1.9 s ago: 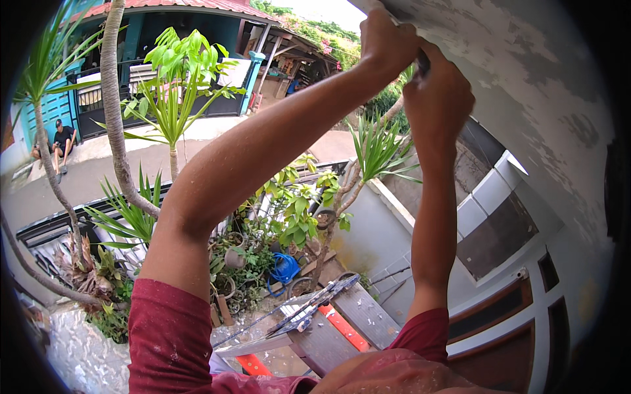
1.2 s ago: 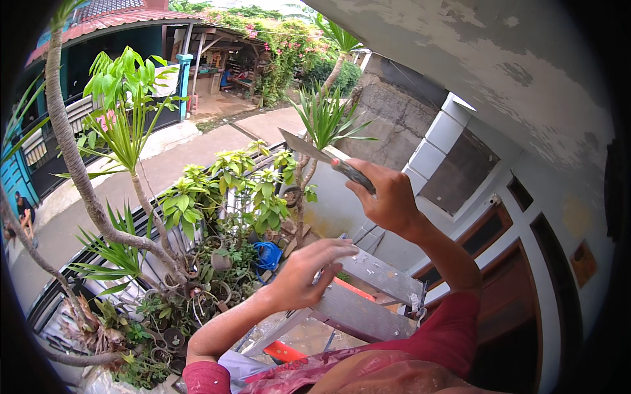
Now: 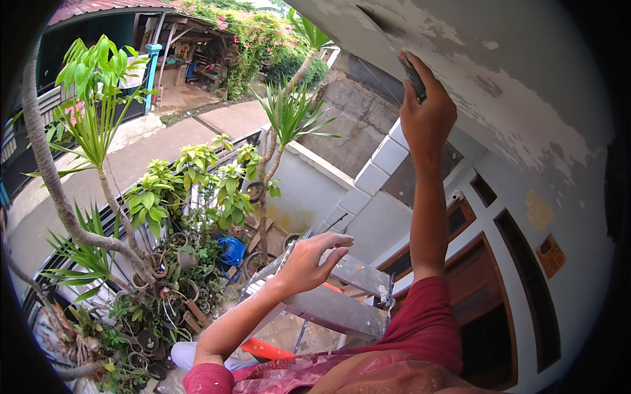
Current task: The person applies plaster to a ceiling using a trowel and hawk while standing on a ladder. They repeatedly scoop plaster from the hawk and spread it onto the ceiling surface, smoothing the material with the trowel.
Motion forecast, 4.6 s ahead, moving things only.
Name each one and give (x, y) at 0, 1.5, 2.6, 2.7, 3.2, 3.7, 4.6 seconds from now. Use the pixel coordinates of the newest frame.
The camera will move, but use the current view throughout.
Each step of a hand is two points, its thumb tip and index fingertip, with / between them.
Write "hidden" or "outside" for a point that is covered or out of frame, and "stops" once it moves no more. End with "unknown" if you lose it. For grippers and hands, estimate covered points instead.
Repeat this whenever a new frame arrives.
metal scraper trowel with dark grey and orange handle: (394, 51) (460, 66) (491, 105) (496, 109) (480, 87) (463, 69) (407, 26)
left hand: (343, 251)/(349, 241) (495, 128)/(435, 30) (498, 177)/(492, 84) (499, 178)/(491, 83) (498, 165)/(470, 56) (497, 157)/(458, 50) (453, 82)/(380, 6)
right hand: (414, 90)/(416, 60) (480, 134)/(487, 100) (494, 161)/(504, 141) (497, 161)/(507, 140) (486, 143)/(497, 118) (483, 131)/(493, 106) (432, 92)/(433, 56)

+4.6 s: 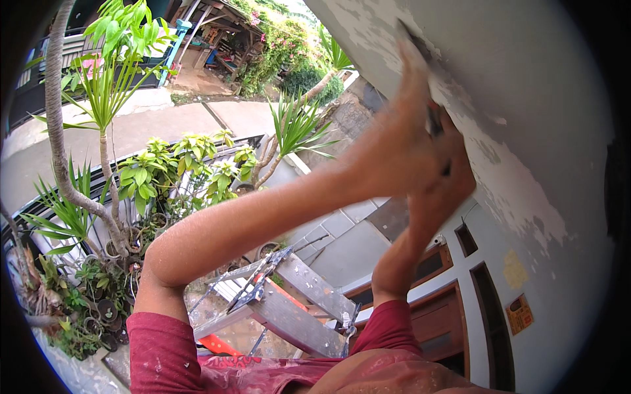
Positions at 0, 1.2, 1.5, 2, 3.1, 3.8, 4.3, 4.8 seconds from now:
metal scraper trowel with dark grey and orange handle: (427, 79) (399, 53) (371, 34) outside (339, 188) (334, 229) (326, 231) (332, 232)
left hand: (455, 143)/(407, 53) (420, 96)/(377, 24) (398, 50)/outside outside (295, 249)/(294, 254) (286, 274)/(293, 277) (282, 275)/(284, 283) (279, 281)/(281, 292)
right hand: (434, 145)/(444, 112) (392, 112)/(406, 77) (366, 73)/(374, 42) (298, 34)/(298, 3) (341, 208)/(343, 197) (335, 249)/(343, 243) (325, 256)/(337, 244) (330, 257)/(343, 244)

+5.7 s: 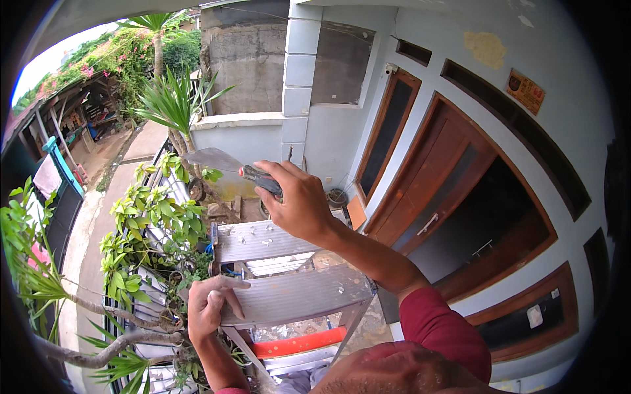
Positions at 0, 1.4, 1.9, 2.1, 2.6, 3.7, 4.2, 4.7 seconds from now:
metal scraper trowel with dark grey and orange handle: (235, 168) (353, 261) (326, 266) (335, 269) (340, 281) (338, 309) (343, 306) (348, 316)
left hand: (214, 286)/(246, 292) (308, 283)/(266, 266) (290, 289)/(257, 276) (286, 293)/(256, 277) (281, 276)/(259, 259) (313, 322)/(299, 304) (304, 315)/(292, 300) (298, 332)/(287, 319)
right hand: (260, 192)/(258, 165) (342, 281)/(343, 275) (327, 293)/(331, 285) (328, 295)/(334, 284) (329, 304)/(333, 293) (334, 322)/(337, 318) (331, 325)/(339, 317) (333, 332)/(338, 325)

